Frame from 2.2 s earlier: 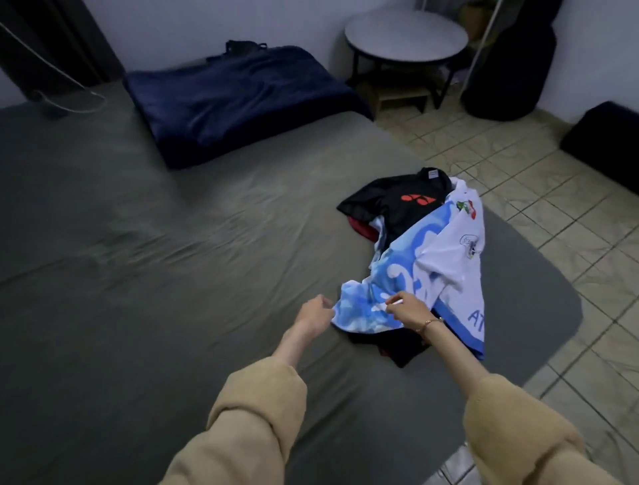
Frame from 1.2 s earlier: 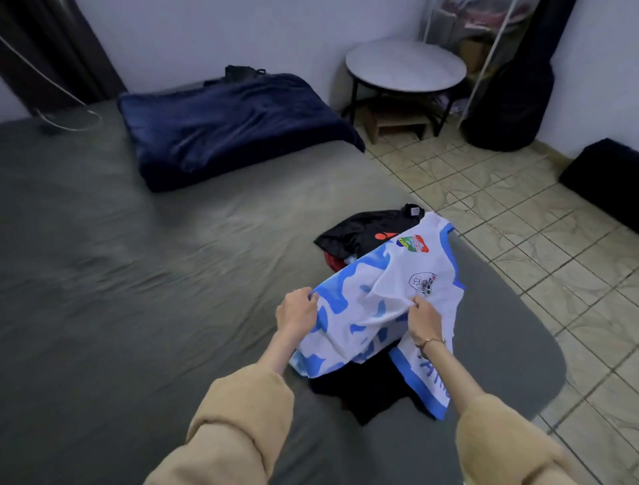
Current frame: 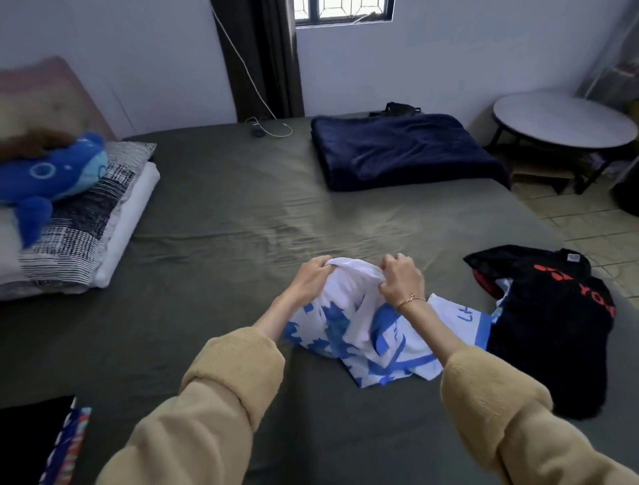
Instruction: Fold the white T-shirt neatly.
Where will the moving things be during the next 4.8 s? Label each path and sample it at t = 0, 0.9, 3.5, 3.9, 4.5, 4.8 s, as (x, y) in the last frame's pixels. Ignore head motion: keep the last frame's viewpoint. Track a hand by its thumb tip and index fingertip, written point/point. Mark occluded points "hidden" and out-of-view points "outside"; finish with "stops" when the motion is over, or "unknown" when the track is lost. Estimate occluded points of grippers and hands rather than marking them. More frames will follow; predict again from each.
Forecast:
white T-shirt with blue flames: (369, 325) (337, 274) hidden (303, 345) stops
left hand: (333, 263)/(328, 273) (288, 182)/(287, 190) unknown
right hand: (388, 278)/(385, 266) (337, 264)/(342, 269) unknown

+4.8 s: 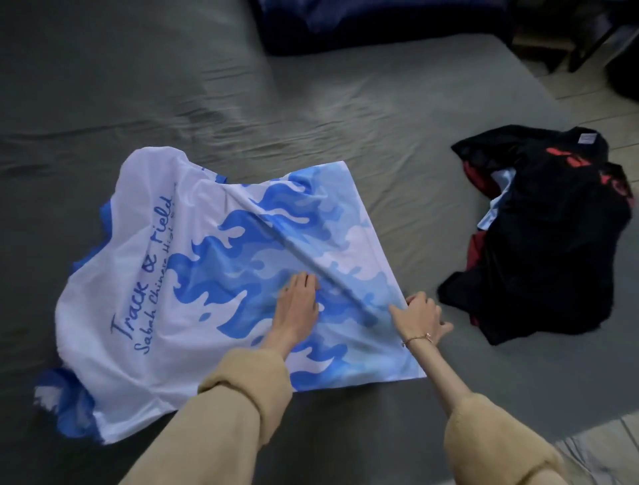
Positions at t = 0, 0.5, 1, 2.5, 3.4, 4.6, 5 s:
white T-shirt with blue flames: (230, 285) (269, 287) (254, 250) (242, 271) (238, 274) (153, 229) (157, 246)
left hand: (311, 296)/(315, 284) (282, 193)/(282, 185) (257, 187)/(240, 194) (299, 248)/(287, 229) (76, 288)/(62, 280) (13, 353)/(32, 342) (36, 340)/(23, 341)
right hand: (398, 307)/(409, 302) (348, 200)/(359, 204) (342, 159)/(350, 146) (330, 258)/(336, 238) (164, 281)/(153, 271) (48, 226)/(46, 227) (53, 250)/(46, 242)

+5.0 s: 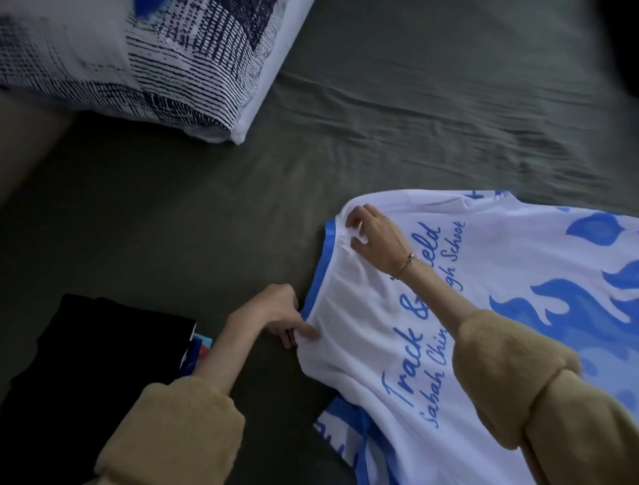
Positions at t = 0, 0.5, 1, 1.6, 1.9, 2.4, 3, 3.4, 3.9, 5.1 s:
white T-shirt with blue flames: (529, 315) (557, 382) (569, 404) (567, 407) (566, 409) (559, 400) (553, 389) (544, 378) (551, 355) (515, 325)
left hand: (319, 335)/(301, 326) (343, 387)/(326, 396) outside outside outside outside (301, 392)/(294, 416) (298, 358)/(283, 370) (312, 285)/(298, 273) (389, 179)/(379, 186)
right hand: (356, 239)/(352, 227) (355, 446)/(374, 416) outside outside outside outside (449, 481)/outside (450, 446)/(461, 453) (464, 318)/(465, 319) (461, 147)/(460, 142)

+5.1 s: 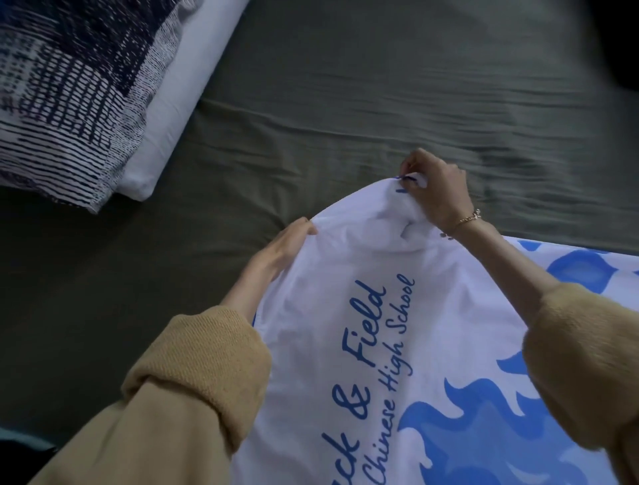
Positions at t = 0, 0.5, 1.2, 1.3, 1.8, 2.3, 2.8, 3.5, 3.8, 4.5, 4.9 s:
white T-shirt with blue flames: (474, 420) (472, 410) (464, 403) (465, 404) (462, 399) (461, 399) (459, 397) (448, 400) (458, 388) (456, 444) outside
left hand: (319, 228)/(312, 235) (322, 221)/(322, 235) (313, 216)/(315, 221) (314, 217)/(317, 223) (312, 216)/(317, 222) (313, 216)/(318, 225) (312, 216)/(316, 226) (313, 216)/(309, 233) (287, 241)/(276, 253) (247, 287)/(236, 283) (246, 465)/(235, 416)
right hand: (404, 182)/(402, 174) (410, 200)/(436, 205) (416, 192)/(444, 189) (418, 182)/(430, 181) (421, 193)/(455, 172) (439, 177)/(453, 171) (361, 197)/(367, 164) (345, 222)/(351, 183) (294, 287)/(300, 251) (264, 337)/(274, 286) (257, 465)/(259, 412)

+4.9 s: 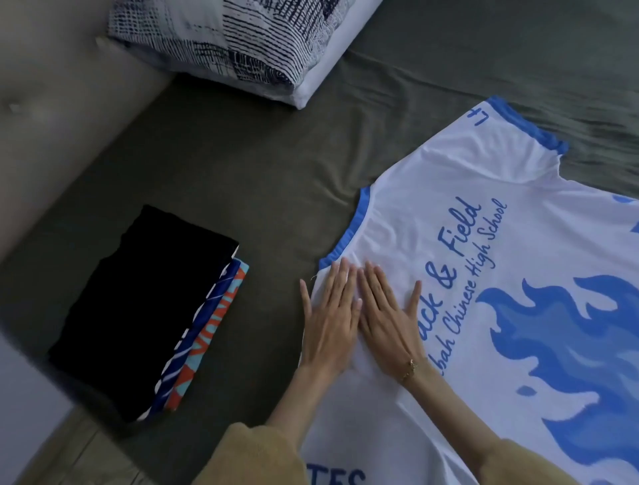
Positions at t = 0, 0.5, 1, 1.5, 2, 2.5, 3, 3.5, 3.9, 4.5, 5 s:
white T-shirt with blue flames: (534, 335) (542, 356) (553, 364) (558, 371) (585, 385) (579, 374) (583, 370) (587, 362) (575, 337) (561, 317) (586, 314)
left hand: (354, 294)/(347, 265) (327, 334)/(318, 301) (306, 369)/(285, 388) (303, 374)/(288, 390) (394, 388)/(393, 375) outside outside (478, 445)/(490, 461) (483, 320)/(486, 339) (486, 300)/(478, 318) (480, 317)/(476, 312)
right hand: (360, 299)/(364, 269) (338, 340)/(345, 305) outside outside (476, 473)/(463, 459) outside outside outside outside outside outside

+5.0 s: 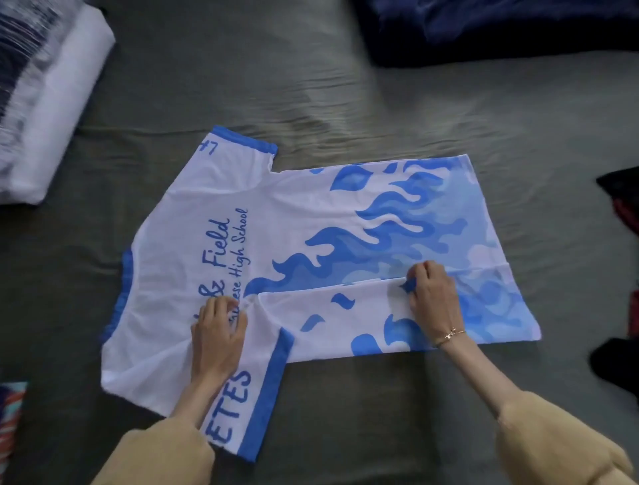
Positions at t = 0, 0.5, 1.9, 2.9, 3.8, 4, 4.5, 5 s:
white T-shirt with blue flames: (305, 265) (294, 274) (257, 268) (265, 269) (262, 268) (244, 269) (252, 273) (274, 271)
left hand: (242, 307)/(239, 305) (126, 425)/(138, 376) (132, 349)/(132, 359) (125, 351)/(119, 363) (131, 319)/(139, 307) (131, 318)/(144, 304) (154, 311)/(149, 318) (149, 292)/(137, 277)
right hand: (422, 289)/(415, 281) (276, 430)/(240, 395) (194, 241)/(207, 247) (221, 237)/(229, 243) (185, 229)/(195, 227) (148, 273)/(159, 272) (162, 344)/(168, 335) (243, 285)/(267, 283)

